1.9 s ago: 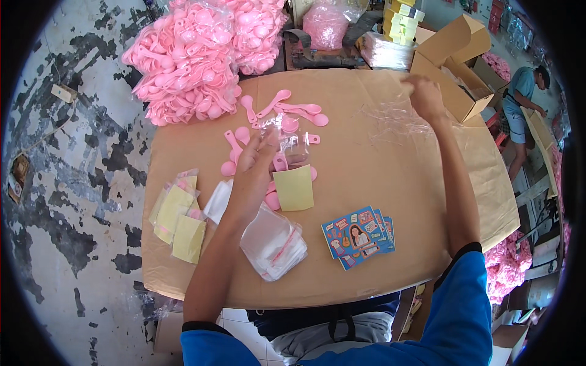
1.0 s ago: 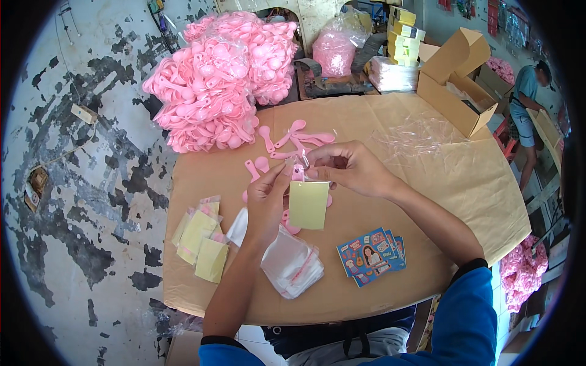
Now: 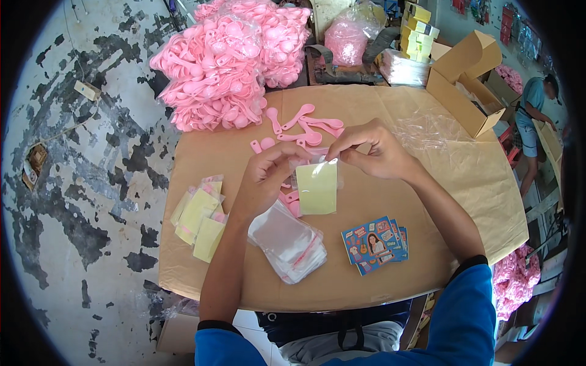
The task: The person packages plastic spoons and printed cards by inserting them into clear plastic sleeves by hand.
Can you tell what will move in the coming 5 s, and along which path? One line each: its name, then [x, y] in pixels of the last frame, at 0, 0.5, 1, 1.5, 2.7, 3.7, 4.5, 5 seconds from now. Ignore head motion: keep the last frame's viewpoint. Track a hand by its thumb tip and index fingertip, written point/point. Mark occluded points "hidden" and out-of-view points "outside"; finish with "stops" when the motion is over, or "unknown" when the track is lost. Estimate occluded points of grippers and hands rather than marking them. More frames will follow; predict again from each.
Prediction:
clear sleeve packed with card and spoon: [317, 185] [321, 180] [196, 210] stops
clear plastic sleeve: hidden hidden [280, 232] [287, 227] [281, 168] [242, 153] [279, 180] [253, 162]
blue printed card with yellow back: [370, 242] [370, 242] [370, 242] [370, 242] [356, 212] [312, 167] [276, 181] [243, 162]
pink plastic spoon: hidden hidden [301, 197] [301, 197] [301, 197] [301, 197] [313, 195] [317, 194]
left hand: [294, 156]/[305, 153] [309, 170]/[298, 163] [208, 190]/[213, 177] [270, 239]/[278, 231] [309, 169]/[311, 153] [287, 150]/[293, 139] [294, 173]/[302, 142] [274, 153]/[264, 130]
right hand: [346, 151]/[331, 152] [344, 142]/[332, 122] [300, 228]/[314, 217] [304, 207]/[308, 202] [371, 212]/[369, 200] [331, 177]/[325, 174] [309, 173]/[304, 172] [329, 191]/[329, 181]

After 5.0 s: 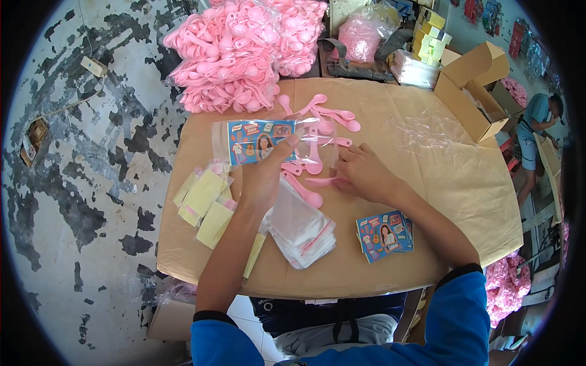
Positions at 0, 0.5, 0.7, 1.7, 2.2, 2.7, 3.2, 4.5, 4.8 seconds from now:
clear plastic sleeve: [270, 143] [266, 139] [264, 137] [365, 143] [345, 177] [342, 187] [342, 190] [331, 204] [327, 191]
blue printed card with yellow back: [262, 142] [259, 138] [255, 137] [364, 147] [345, 190] [346, 198] [346, 201] [333, 214] [329, 205]
pink plastic spoon: [330, 181] [356, 139] [355, 130] [363, 155] [334, 172] hidden hidden [334, 185] [326, 176]
left hand: [292, 136]/[283, 113] [282, 132]/[275, 107] [275, 127]/[271, 104] [344, 170]/[327, 124] [351, 194]/[360, 167] [342, 173]/[350, 157] [340, 180]/[345, 153] [325, 150]/[347, 148] [308, 141]/[330, 138]
right hand: [338, 180]/[338, 171] [353, 137]/[347, 140] [363, 126]/[355, 124] [381, 121]/[383, 117] [358, 133]/[356, 103] [356, 170]/[353, 145] [360, 173]/[360, 153] [356, 194]/[344, 184] [406, 233]/[402, 247]

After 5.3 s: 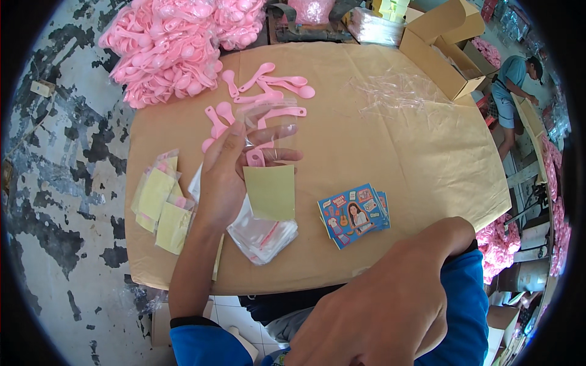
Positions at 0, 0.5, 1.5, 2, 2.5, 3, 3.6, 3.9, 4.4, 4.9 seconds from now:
clear plastic sleeve: [270, 176] [258, 184] [285, 189] [269, 171] [268, 164] [277, 160] [277, 163] [280, 169] [277, 158] [153, 214]
blue printed card with yellow back: [271, 192] [263, 196] [285, 208] [271, 186] [269, 176] [277, 165] [278, 170] [281, 176] [278, 165] [153, 217]
pink plastic spoon: [255, 162] hidden hidden [256, 156] [256, 147] [263, 132] [262, 134] [262, 136] [255, 126] hidden
left hand: [237, 116]/[269, 104] [242, 123]/[263, 107] [268, 141]/[277, 117] [236, 117]/[257, 110] [230, 110]/[251, 97] [242, 119]/[258, 108] [243, 132]/[257, 126] [240, 142]/[250, 138] [260, 159]/[242, 141] [142, 161]/[141, 150]
right hand: outside [273, 156]/[221, 152] [312, 81]/[302, 78] [376, 61]/[371, 49] [272, 136]/[268, 124] [278, 126]/[265, 116] [312, 120]/[294, 125] [314, 127]/[301, 135] [297, 126]/[287, 102] [266, 200]/[276, 186]

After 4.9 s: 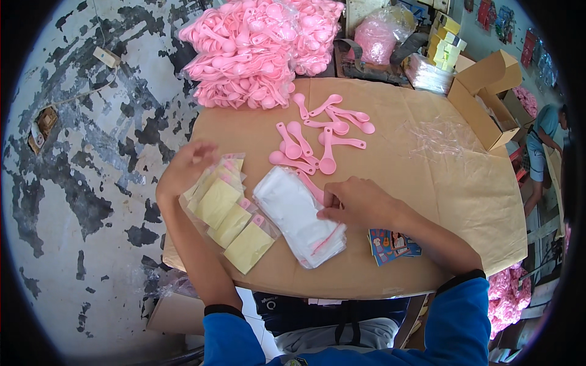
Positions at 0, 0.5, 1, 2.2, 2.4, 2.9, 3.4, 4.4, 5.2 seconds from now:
clear plastic sleeve: [299, 216] [299, 216] [335, 160] [285, 134] [283, 136] [287, 133] [306, 138] [275, 134] [289, 136]
blue printed card with yellow back: [392, 245] [392, 245] [392, 245] [378, 181] [369, 154] [356, 165] [323, 144] [253, 137] [268, 138]
pink plastic spoon: [342, 141] [342, 141] [342, 141] [342, 141] [342, 141] [342, 141] [342, 141] [342, 141] [326, 127]
left hand: [219, 152]/[218, 142] outside [327, 203]/[332, 195] [322, 139]/[327, 134] [319, 136]/[326, 131] [332, 147]/[331, 140] [344, 156]/[344, 143] [281, 122]/[271, 109] [279, 125]/[279, 111]
right hand: [325, 212]/[334, 202] [328, 202]/[330, 202] [352, 155]/[347, 158] [378, 184]/[374, 179] [370, 148]/[362, 152] [360, 164]/[350, 156] [347, 158]/[340, 162] [353, 123]/[354, 120] [346, 117]/[336, 122]

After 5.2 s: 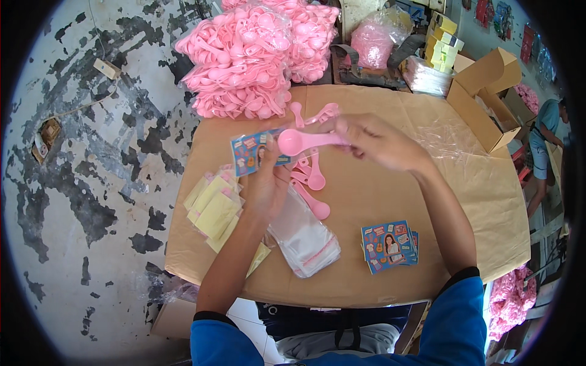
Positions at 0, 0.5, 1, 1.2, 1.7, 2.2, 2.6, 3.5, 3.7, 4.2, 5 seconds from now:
clear plastic sleeve: [279, 148] [360, 84] [329, 167] [337, 183] [329, 195] [322, 208] [322, 207] [316, 180] [318, 173] [309, 180] [324, 186]
blue printed card with yellow back: [257, 152] [334, 89] [329, 183] [338, 203] [327, 213] [318, 224] [318, 223] [317, 200] [316, 187] [309, 187] [325, 193]
pink plastic spoon: [313, 140] [380, 89] [326, 159] [340, 180] [330, 187] [329, 196] [329, 194] [318, 172] [320, 154] [312, 158] [319, 163]
left hand: [269, 138]/[270, 123] [271, 131]/[277, 120] [337, 180]/[340, 158] [323, 167]/[333, 153] [304, 156]/[310, 135] [315, 168]/[323, 150] [317, 168]/[322, 147] [293, 145]/[292, 128] [297, 144]/[305, 135] [296, 143]/[307, 139] [305, 160]/[314, 150]
right hand: [334, 128]/[325, 133] [401, 80]/[396, 77] [338, 104]/[340, 106] [336, 131]/[332, 131] [325, 143]/[321, 128] [335, 152]/[337, 143] [335, 147]/[341, 140] [332, 175]/[328, 168] [321, 163]/[318, 161] [324, 154]/[313, 136] [343, 155]/[331, 152]

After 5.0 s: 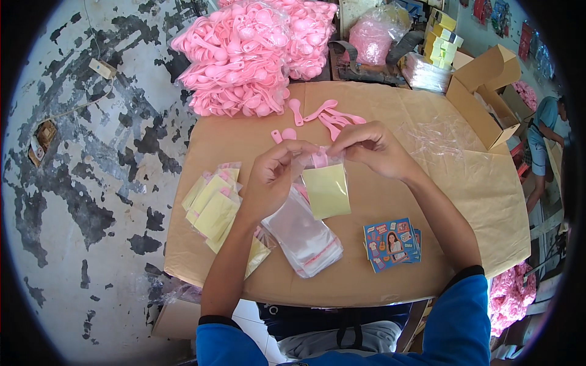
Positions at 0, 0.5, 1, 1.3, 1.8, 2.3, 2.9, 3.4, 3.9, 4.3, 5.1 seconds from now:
clear plastic sleeve: [326, 185] [326, 190] [227, 181] [221, 192] [212, 210] stops
blue printed card with yellow back: [327, 191] [326, 197] [225, 186] [219, 197] [211, 212] stops
pink plastic spoon: [320, 161] [321, 167] [229, 145] hidden hidden hidden hidden hidden hidden hidden hidden
clear plastic sleeve: hidden hidden [298, 224] [298, 224] [302, 167] [295, 150] [254, 145] [257, 145] [280, 146] [269, 143] [292, 165]
blue printed card with yellow back: [390, 244] [390, 244] [390, 244] [390, 244] [390, 244] [390, 245] [352, 155] [336, 167] [323, 166] [316, 157] [280, 165]
left hand: [305, 157]/[315, 148] [304, 172]/[302, 169] [231, 141]/[230, 139] [250, 189]/[251, 180] [307, 222]/[308, 216] [302, 146]/[301, 132] [293, 140]/[296, 132] [299, 144]/[301, 135] [309, 150]/[308, 138] [309, 153]/[309, 141] [319, 170]/[309, 137]
right hand: [344, 152]/[332, 149] [349, 154]/[342, 156] [316, 197]/[320, 184] [314, 213]/[326, 208] [335, 162]/[334, 165] [379, 239]/[377, 214] [355, 151]/[355, 152] [341, 150]/[344, 146] [336, 166]/[340, 169] [333, 160]/[330, 161] [322, 154]/[312, 155]

